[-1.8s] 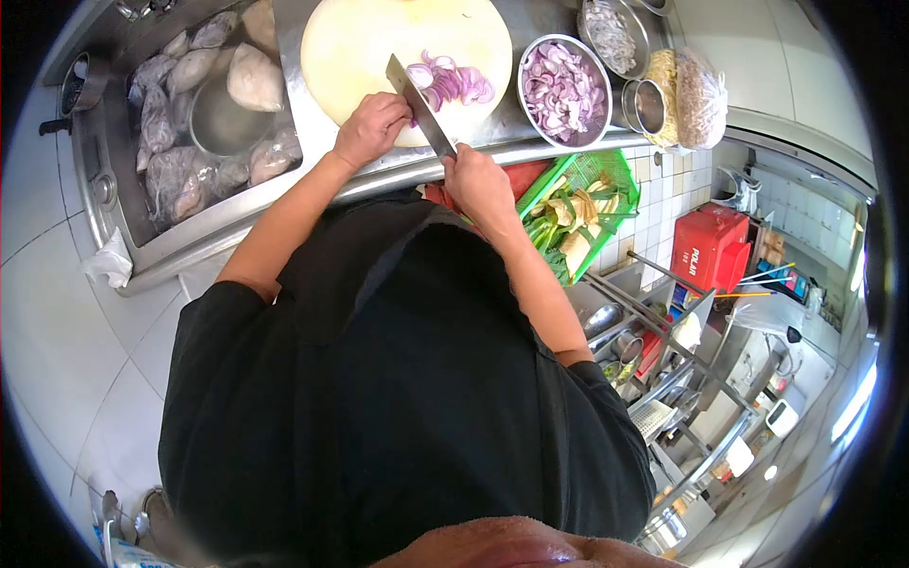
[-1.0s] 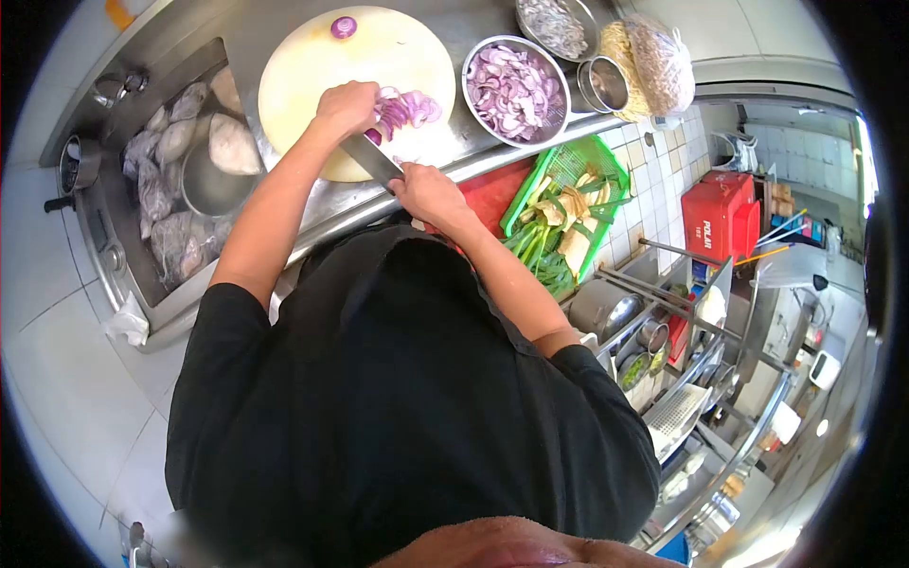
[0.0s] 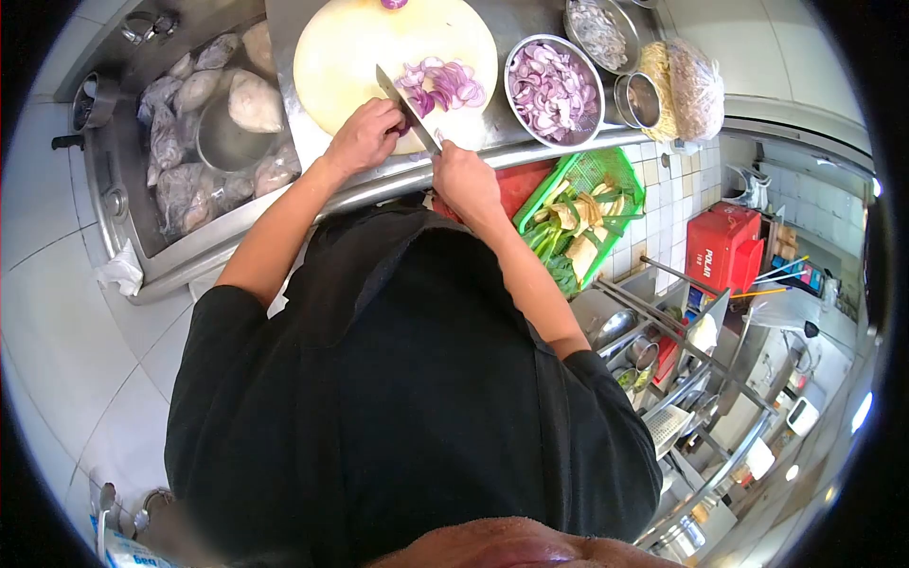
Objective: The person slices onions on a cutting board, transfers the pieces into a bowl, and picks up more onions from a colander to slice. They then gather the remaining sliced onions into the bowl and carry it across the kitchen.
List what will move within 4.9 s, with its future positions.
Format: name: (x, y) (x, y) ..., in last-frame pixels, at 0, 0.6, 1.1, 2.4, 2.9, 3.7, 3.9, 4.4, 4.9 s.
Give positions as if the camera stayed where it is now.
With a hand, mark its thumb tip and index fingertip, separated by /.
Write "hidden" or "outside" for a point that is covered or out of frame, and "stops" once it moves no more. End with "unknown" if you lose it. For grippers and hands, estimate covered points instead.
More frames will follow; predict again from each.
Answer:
steel cleaver: (408, 111) (405, 110) (401, 110) (408, 108) (405, 108) (404, 95) (423, 88) (418, 114) (408, 106)
peeled red onion: (393, 3) (393, 3) (393, 3) (393, 3) (393, 3) (393, 3) (393, 3) (386, 10) (375, 114)
left hand: (393, 134)/(401, 126) (391, 136)/(396, 124) (393, 133)/(395, 123) (400, 127)/(402, 120) (398, 124)/(398, 119) (396, 121)/(397, 117) (366, 48)/(368, 42) (384, 21)/(393, 2) (379, 128)/(373, 102)
right hand: (437, 159)/(448, 158) (433, 157)/(444, 156) (431, 158)/(444, 157) (435, 155)/(447, 158) (432, 156)/(444, 162) (430, 134)/(443, 138) (445, 138)/(458, 143) (439, 159)/(451, 160) (428, 153)/(443, 157)

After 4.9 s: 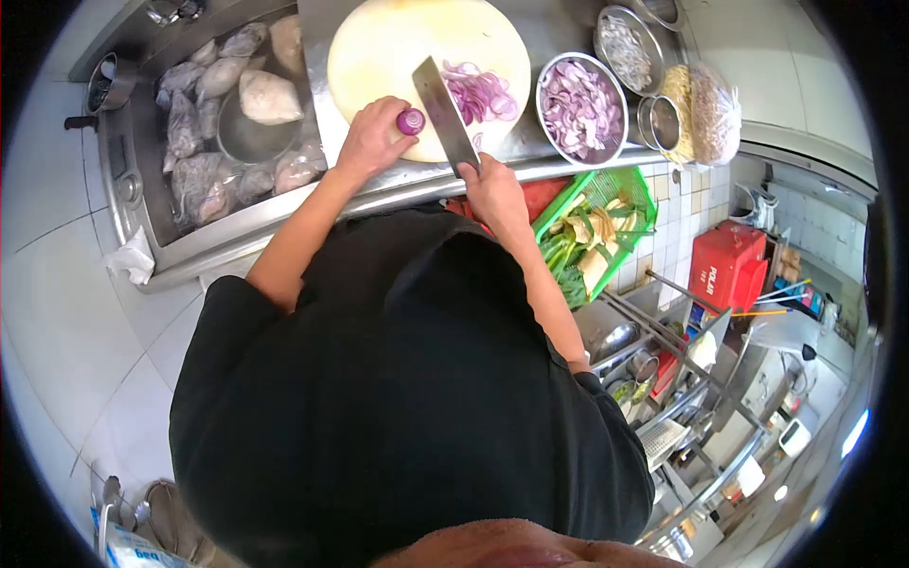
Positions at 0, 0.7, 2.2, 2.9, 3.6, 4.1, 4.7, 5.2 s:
steel cleaver: (445, 116) (420, 119) (429, 121) (439, 120) (444, 112) (439, 122) stops
peeled red onion: (411, 121) (408, 124) (415, 130) stops
left hand: (413, 135)/(409, 109) (412, 135)/(411, 115) (408, 138)/(412, 124) (420, 134)/(420, 121) (433, 137)/(423, 125) (419, 139)/(425, 133) (418, 134)/(421, 127) (416, 132)/(419, 126)
right hand: (463, 165)/(476, 169) (439, 169)/(451, 171) (452, 173)/(464, 176) (461, 165)/(473, 165) (466, 153)/(479, 153) (455, 173)/(466, 174) (455, 177)/(463, 180) (453, 181)/(464, 184)

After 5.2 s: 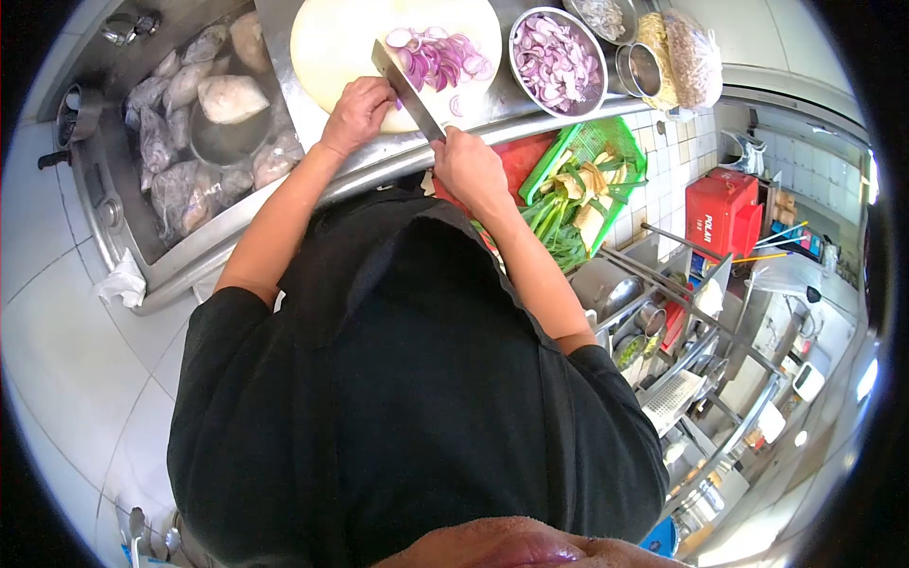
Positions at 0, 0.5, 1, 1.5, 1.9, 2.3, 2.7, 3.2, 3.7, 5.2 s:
steel cleaver: (408, 92) (404, 96) (404, 94) (399, 101) (420, 88) (407, 99) (408, 98) (404, 99) (412, 98) (459, 102)
red onion half: (398, 37) (398, 37) (398, 37) (401, 9) (386, 98) (390, 100) (389, 102) (383, 103) (387, 101) hidden
left hand: (390, 102)/(392, 95) (388, 103)/(391, 97) (402, 6)/outside (401, 18)/(403, 8) (384, 98)/(383, 82) (385, 108)/(387, 99) (383, 110)/(382, 100) (384, 108)/(382, 97) (384, 107)/(387, 96) (445, 122)/(454, 78)
right hand: (435, 145)/(446, 148) (430, 146)/(442, 148) (430, 130)/(443, 134) (430, 138)/(441, 137) (447, 133)/(457, 130) (439, 143)/(448, 140) (439, 147)/(451, 146) (435, 142)/(447, 141) (438, 146)/(452, 146) (488, 132)/(493, 123)

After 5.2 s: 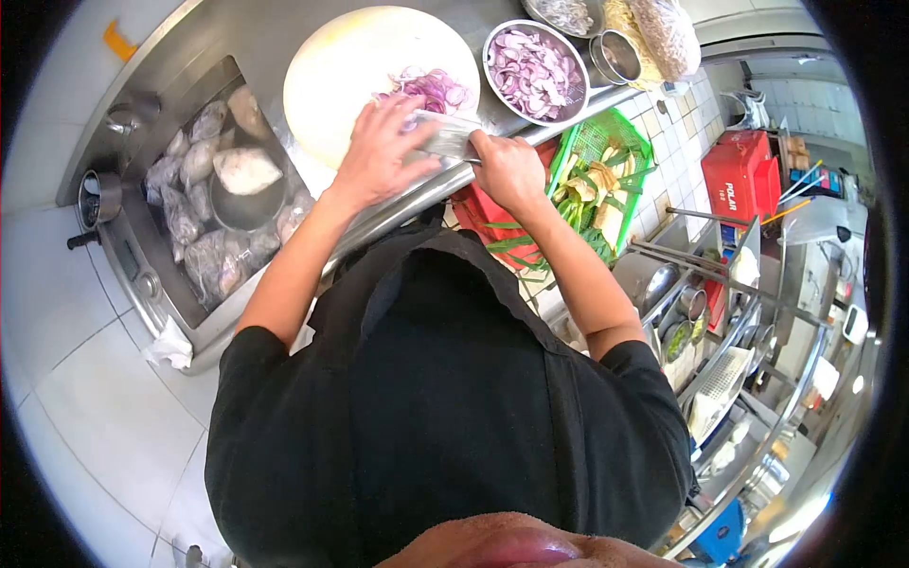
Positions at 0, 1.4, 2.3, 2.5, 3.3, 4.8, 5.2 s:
steel cleaver: (446, 136) (433, 171) (580, 133) (536, 122) (442, 138) (369, 95) hidden
steel bowl of sliced red onion: (535, 72) (535, 72) (535, 72) (535, 72) (535, 72) (551, 85) (583, 177)
pile of red onion slices: (426, 94) (425, 84) (476, 58) (476, 58) (441, 73) hidden hidden
left hand: (434, 160)/(433, 117) (437, 111)/(414, 86) (565, 60)/(556, 46) (482, 46)/(471, 29) (429, 83)/(419, 70) (563, 143)/(540, 128) (558, 224)/(570, 208)
right hand: (479, 158)/(482, 149) (440, 184)/(444, 190) (573, 175)/(572, 177) (544, 168)/(543, 174) (451, 159)/(452, 163) (441, 105)/(445, 92) (552, 368)/(556, 360)

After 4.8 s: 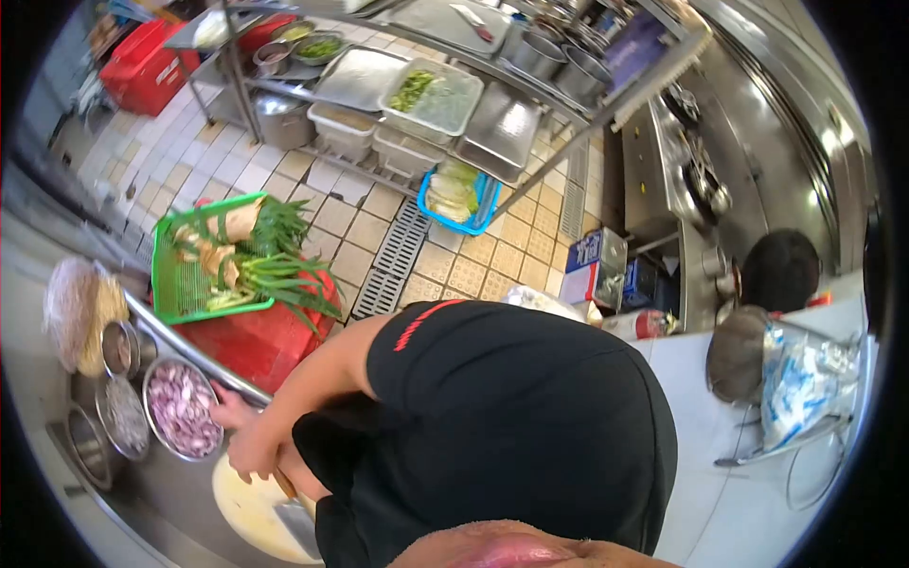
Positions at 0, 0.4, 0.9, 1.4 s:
steel bowl of sliced red onion: (183, 409) (219, 388) (277, 264) (517, 191)
left hand: (209, 373)/(215, 390) (263, 372)/(245, 364) (304, 313)/(305, 305) (501, 202)/(500, 201)
right hand: (263, 476)/(254, 477) (389, 236)/(380, 232) (534, 236)/(530, 235) (581, 222)/(571, 218)

